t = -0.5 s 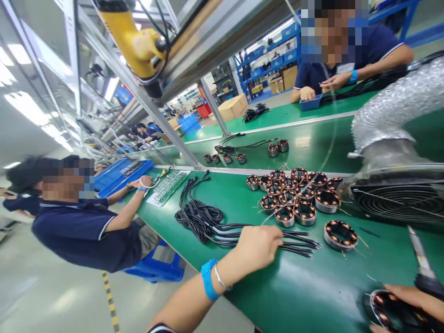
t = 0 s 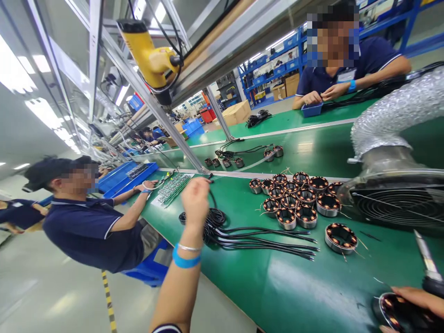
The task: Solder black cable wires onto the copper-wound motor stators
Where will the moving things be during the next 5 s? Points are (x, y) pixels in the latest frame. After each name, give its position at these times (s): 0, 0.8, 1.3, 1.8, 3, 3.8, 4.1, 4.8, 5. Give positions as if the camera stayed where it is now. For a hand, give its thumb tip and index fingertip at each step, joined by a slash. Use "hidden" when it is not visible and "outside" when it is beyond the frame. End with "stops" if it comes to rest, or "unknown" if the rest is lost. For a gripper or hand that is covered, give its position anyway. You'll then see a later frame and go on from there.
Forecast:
soldering iron: hidden outside outside (436, 299) (418, 305) outside outside outside outside
copper-wound motor stator: hidden (405, 316) (400, 302) (406, 309) stops
black cable: (212, 199) (259, 233) (257, 228) (250, 232) (253, 229) stops
thin silver solder wire: (298, 120) (299, 112) (307, 114) (311, 114) (307, 133) (309, 135) (311, 137) (307, 142) (307, 143)
left hand: (206, 182)/(209, 186) (324, 286)/(315, 293) (368, 270)/(363, 294) (370, 280)/(362, 292) (359, 277)/(351, 292) (362, 266)/(348, 273) stops

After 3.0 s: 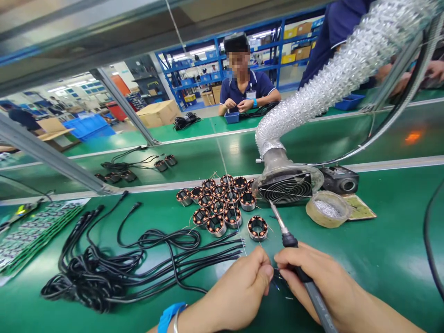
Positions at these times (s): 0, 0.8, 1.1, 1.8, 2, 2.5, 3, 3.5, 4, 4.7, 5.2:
soldering iron: (302, 271) (368, 283) (369, 287) (361, 286) (360, 284) (351, 302) (344, 308) (335, 311) (344, 308) (345, 296) (335, 281)
thin silver solder wire: (219, 141) (222, 142) (224, 144) (222, 149) (222, 149) (223, 151) (224, 152) (224, 151) (224, 152) (224, 152) (219, 150)
left hand: (271, 265)/(269, 283) (273, 253)/(266, 263) (274, 254)/(267, 261) (273, 253)/(267, 263) (272, 253)/(267, 263) (274, 255)/(268, 265) (272, 255)/(268, 265) (270, 255)/(268, 266) (270, 253)/(268, 264) (272, 253)/(269, 264) (269, 254)/(264, 267)
right hand: (288, 272)/(276, 271) (339, 269)/(323, 256) (333, 268)/(323, 264) (327, 267)/(318, 262) (328, 267)/(319, 261) (325, 289)/(313, 281) (325, 294)/(308, 280) (324, 300)/(308, 288) (330, 293)/(315, 283) (330, 286)/(313, 270) (308, 263)/(293, 251)

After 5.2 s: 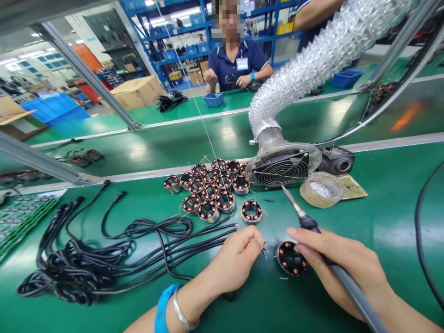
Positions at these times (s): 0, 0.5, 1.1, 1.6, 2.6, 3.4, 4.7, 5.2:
soldering iron: (332, 262) (309, 258) (303, 265) (299, 263) (342, 274) (339, 287) (335, 267) (314, 274)
copper-wound motor stator: (292, 258) (289, 259) (282, 257) (282, 257) (285, 251) (285, 251) (285, 251) (280, 249)
thin silver solder wire: (207, 130) (204, 130) (207, 129) (208, 131) (206, 132) (215, 136) (213, 135) (203, 135)
left hand: (263, 237)/(258, 251) (264, 240)/(255, 255) (262, 248)/(261, 261) (263, 258)/(265, 265) (257, 241)/(256, 250) (259, 238)/(257, 249) (261, 242)/(258, 254) (265, 249)/(262, 262)
right hand: (303, 245)/(289, 235) (281, 239)/(272, 241) (273, 248)/(263, 250) (274, 248)/(266, 246) (319, 262)/(296, 243) (319, 271)/(297, 264) (310, 252)/(294, 238) (287, 253)/(272, 256)

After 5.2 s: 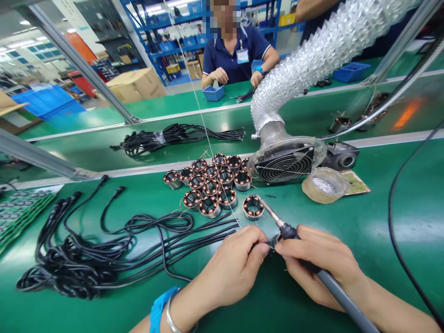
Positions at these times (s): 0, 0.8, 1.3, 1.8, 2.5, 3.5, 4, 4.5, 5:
soldering iron: (319, 269) (318, 258) (361, 277) (374, 270) (375, 297) (371, 274) (309, 269) (308, 273) (324, 267)
black cable: (164, 251) (168, 250) (168, 249) (171, 248) (173, 245) (170, 248) (169, 247) (168, 249) (167, 250)
thin silver solder wire: (205, 128) (195, 121) (197, 118) (201, 120) (202, 122) (203, 120) (195, 110) (207, 112) (201, 110)
left hand: (267, 244)/(265, 257) (273, 234)/(263, 250) (269, 235)/(265, 253) (267, 235)/(264, 254) (267, 237)/(264, 257) (269, 236)/(266, 254) (272, 243)/(274, 267) (275, 244)/(273, 267) (287, 244)/(267, 257)
right hand: (290, 248)/(276, 251) (288, 241)/(279, 238) (323, 258)/(309, 240) (341, 257)/(332, 249) (346, 282)/(334, 274) (333, 256)/(332, 243) (287, 253)/(272, 255) (291, 262)/(275, 255) (296, 264)/(289, 250)

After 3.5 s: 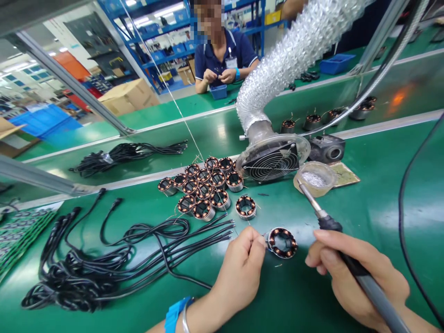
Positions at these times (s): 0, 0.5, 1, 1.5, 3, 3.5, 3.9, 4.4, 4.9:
soldering iron: (352, 264) (296, 264) (296, 268) (312, 260) (350, 303) (369, 292) (384, 283) (347, 257) (299, 250)
thin silver solder wire: (187, 128) (178, 119) (190, 120) (183, 119) (187, 122) (187, 122) (187, 122) (185, 120) (183, 114)
left hand: (261, 234)/(260, 253) (262, 242)/(267, 265) (265, 242)/(266, 265) (274, 241)/(260, 255) (264, 237)/(261, 256) (263, 239)/(261, 258) (263, 238)/(261, 257) (265, 238)/(262, 257) (274, 243)/(266, 254)
right hand: (320, 249)/(314, 237) (276, 250)/(260, 254) (281, 258)/(264, 253) (286, 260)/(278, 247) (330, 288)/(311, 278) unknown

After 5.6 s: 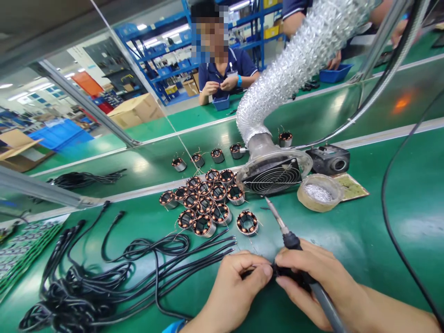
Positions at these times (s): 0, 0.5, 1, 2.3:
copper-wound motor stator: (288, 271) (284, 266) (290, 273) outside
copper-wound motor stator: (247, 222) (247, 222) (247, 222) (282, 262)
black cable: (157, 276) (151, 284) (149, 285) (156, 285)
thin silver solder wire: (175, 131) (189, 133) (193, 132) (186, 135)
left hand: (273, 265)/(277, 275) (268, 268)/(276, 278) (267, 282)/(277, 286) (261, 262)/(252, 270)
right hand: (288, 273)/(276, 266) (286, 273)/(268, 255) (281, 266)/(271, 262) (288, 273)/(276, 259)

